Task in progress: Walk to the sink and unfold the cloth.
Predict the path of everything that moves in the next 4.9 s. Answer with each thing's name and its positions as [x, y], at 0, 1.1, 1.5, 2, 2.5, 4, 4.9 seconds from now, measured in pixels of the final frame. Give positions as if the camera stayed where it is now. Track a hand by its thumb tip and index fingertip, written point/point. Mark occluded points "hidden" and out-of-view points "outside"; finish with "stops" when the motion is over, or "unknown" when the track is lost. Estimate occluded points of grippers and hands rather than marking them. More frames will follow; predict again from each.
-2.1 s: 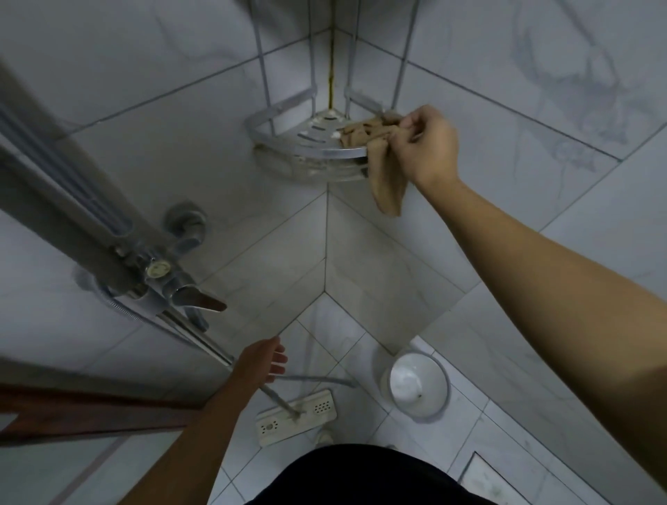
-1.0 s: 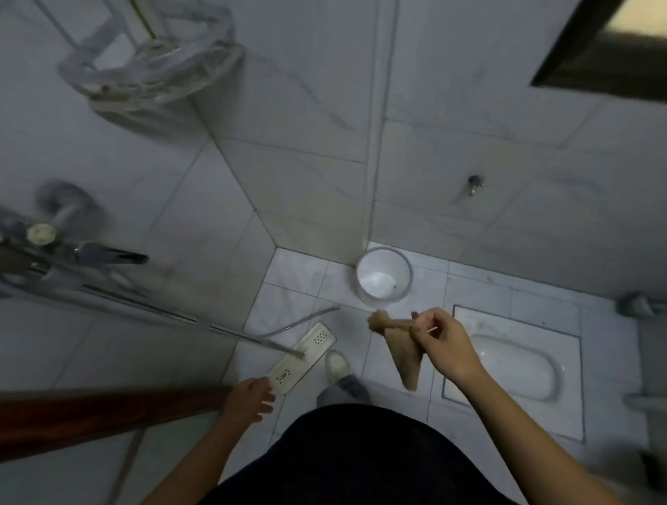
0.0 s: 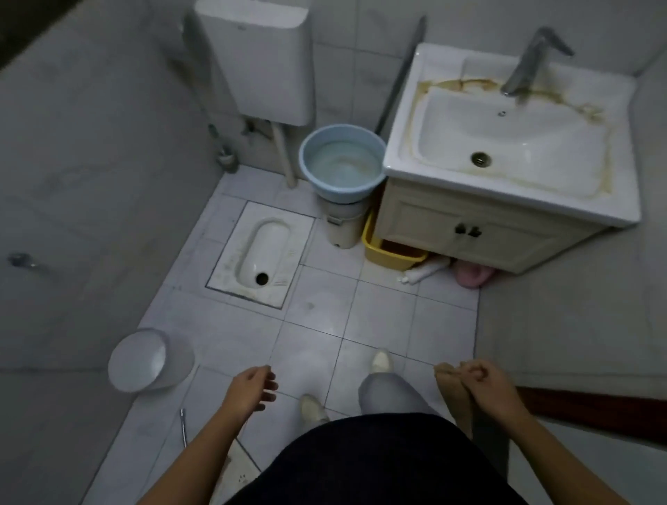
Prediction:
tan cleaning cloth: [454, 394] [538, 246] [532, 177] [512, 81] [508, 112] [510, 123] [502, 140]
left hand: [268, 369]/[275, 383] [403, 204]/[404, 216] [445, 166]/[444, 178] [505, 76]/[509, 87] [506, 94]/[501, 100] [476, 113]/[477, 114] [449, 138]/[452, 135]
right hand: [467, 376]/[462, 377] [541, 236]/[547, 245] [546, 173]/[544, 169] [531, 79]/[530, 75] [518, 113]/[512, 116] [544, 121]/[544, 120] [548, 126]/[547, 125]

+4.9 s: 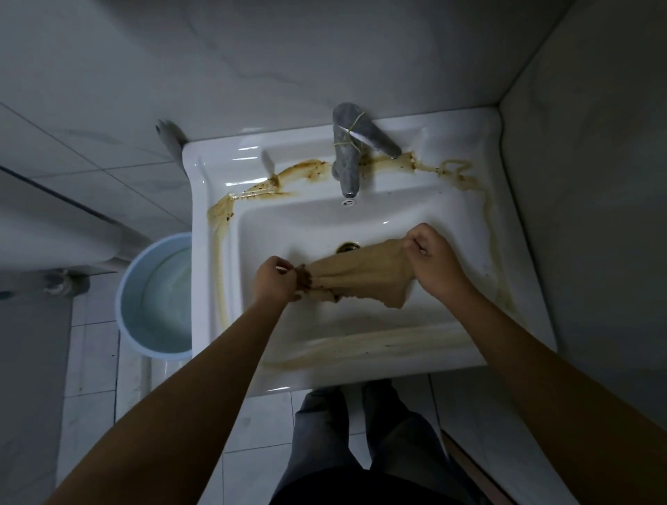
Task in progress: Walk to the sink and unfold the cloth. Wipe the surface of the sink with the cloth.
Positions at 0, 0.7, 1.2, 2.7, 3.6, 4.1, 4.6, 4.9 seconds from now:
tan cleaning cloth: [356, 273] [362, 268] [357, 232] [333, 279] [331, 276] [351, 277] [354, 284] [363, 283]
left hand: [289, 276]/[292, 272] [285, 265]/[280, 263] [286, 256]/[282, 253] [291, 299]/[287, 303] [319, 302]/[318, 302] [300, 293]/[301, 296] [295, 296]/[298, 296] [253, 298]/[257, 291]
right hand: [408, 243]/[405, 247] [429, 242]/[426, 245] [438, 221]/[440, 235] [374, 259]/[373, 271] [353, 277]/[359, 267] [363, 273]/[366, 269] [357, 287]/[373, 268] [364, 280]/[366, 265]

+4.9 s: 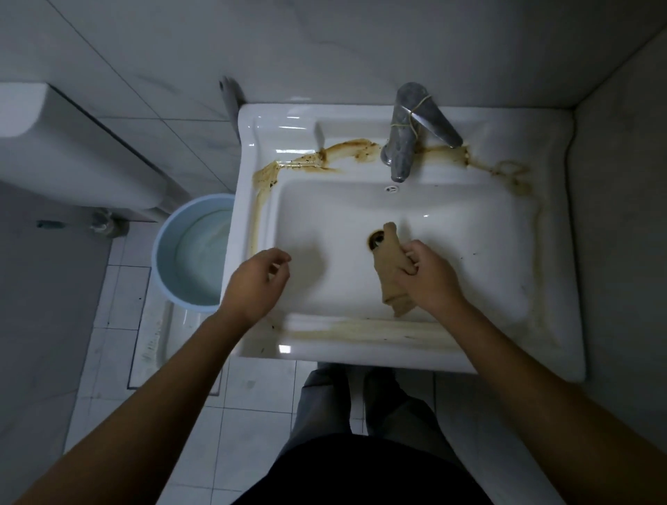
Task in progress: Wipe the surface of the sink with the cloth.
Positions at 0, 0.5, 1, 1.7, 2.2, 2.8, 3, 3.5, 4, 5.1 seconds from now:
tan cleaning cloth: [393, 271] [343, 320] [262, 314] [288, 326] [253, 241] [269, 225] [276, 162] [277, 200] [267, 190] [272, 175]
left hand: [284, 265]/[289, 259] [246, 335]/[234, 315] [250, 346]/[230, 322] [247, 346]/[229, 322] [242, 314]/[226, 292] [252, 272]/[243, 258] [263, 268]/[258, 250] [261, 266]/[259, 251] stops
right hand: [395, 269]/[399, 254] [358, 334]/[354, 311] [272, 342]/[272, 315] [312, 343]/[296, 319] [273, 251]/[260, 233] [289, 232]/[274, 212] [291, 185]/[287, 158] [298, 206]/[286, 186] [282, 215]/[268, 193] [288, 191]/[278, 175]

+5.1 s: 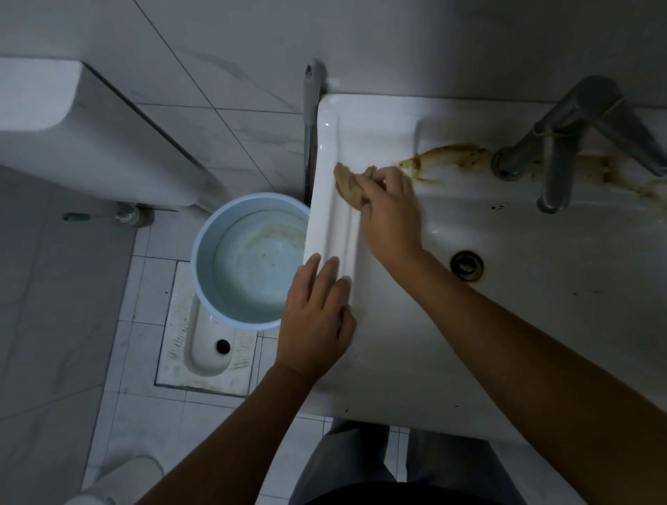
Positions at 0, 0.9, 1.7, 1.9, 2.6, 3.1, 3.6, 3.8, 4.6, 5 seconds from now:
tan cleaning cloth: [353, 185] [454, 162] [464, 171] [447, 159] [450, 150] [454, 152] [478, 157] [473, 154] [433, 148] [402, 159]
left hand: [342, 303]/[341, 283] [342, 305]/[341, 283] [353, 282]/[350, 253] [356, 283]/[351, 256] [355, 283]/[351, 261] [354, 283]/[350, 261] [355, 285]/[349, 263] stops
right hand: [372, 207]/[359, 185] [452, 178]/[462, 150] [459, 192]/[464, 167] [438, 188]/[436, 165] [446, 159]/[453, 138] [448, 187]/[450, 155] [470, 206]/[487, 161] [462, 197]/[480, 154] [414, 187]/[423, 151] [398, 199]/[399, 160]

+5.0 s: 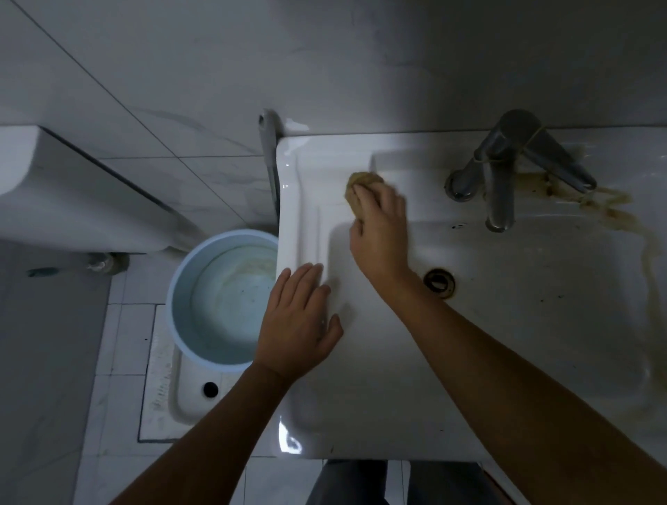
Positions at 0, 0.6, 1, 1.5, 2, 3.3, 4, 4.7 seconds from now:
tan cleaning cloth: [361, 190] [414, 195] [364, 232] [545, 189] [555, 186] [544, 190] [554, 190] [565, 190]
left hand: [334, 315]/[322, 292] [333, 315]/[321, 291] [335, 316]/[322, 288] [445, 251]/[429, 217] [442, 256]/[428, 221] [454, 412]/[432, 396] [447, 411]/[428, 399] [447, 410]/[427, 401]
right hand: [362, 227]/[358, 191] [414, 224]/[419, 193] [382, 262]/[369, 234] [541, 205]/[547, 176] [563, 231]/[561, 197] [563, 226]/[553, 196] [572, 213]/[567, 182] [603, 228]/[579, 197]

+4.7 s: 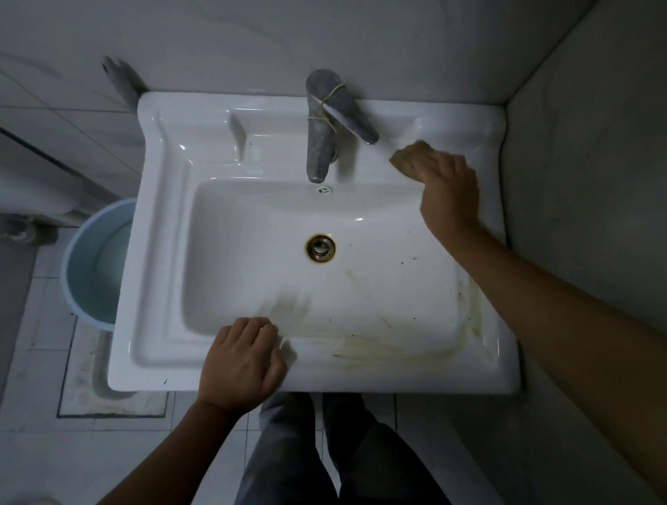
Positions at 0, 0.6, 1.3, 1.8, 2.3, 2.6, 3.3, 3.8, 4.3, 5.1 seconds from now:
tan cleaning cloth: [413, 159] [435, 162] [436, 173] [436, 204] [441, 173] [445, 236] [387, 334] [312, 311] [282, 353] [444, 325]
left hand: [279, 347]/[271, 343] [278, 349]/[271, 343] [279, 349]/[272, 345] [279, 350]/[272, 346] [279, 350]/[270, 345] [280, 351]/[269, 346] [244, 368]/[241, 351] [223, 364]/[219, 347] stops
right hand: [443, 195]/[424, 166] [453, 187]/[446, 162] [463, 199]/[441, 181] [454, 225]/[441, 211] [458, 211]/[451, 187] [466, 276]/[452, 246] [388, 366]/[388, 338] [325, 345]/[308, 306] [302, 374]/[294, 356] [466, 367]/[459, 332]

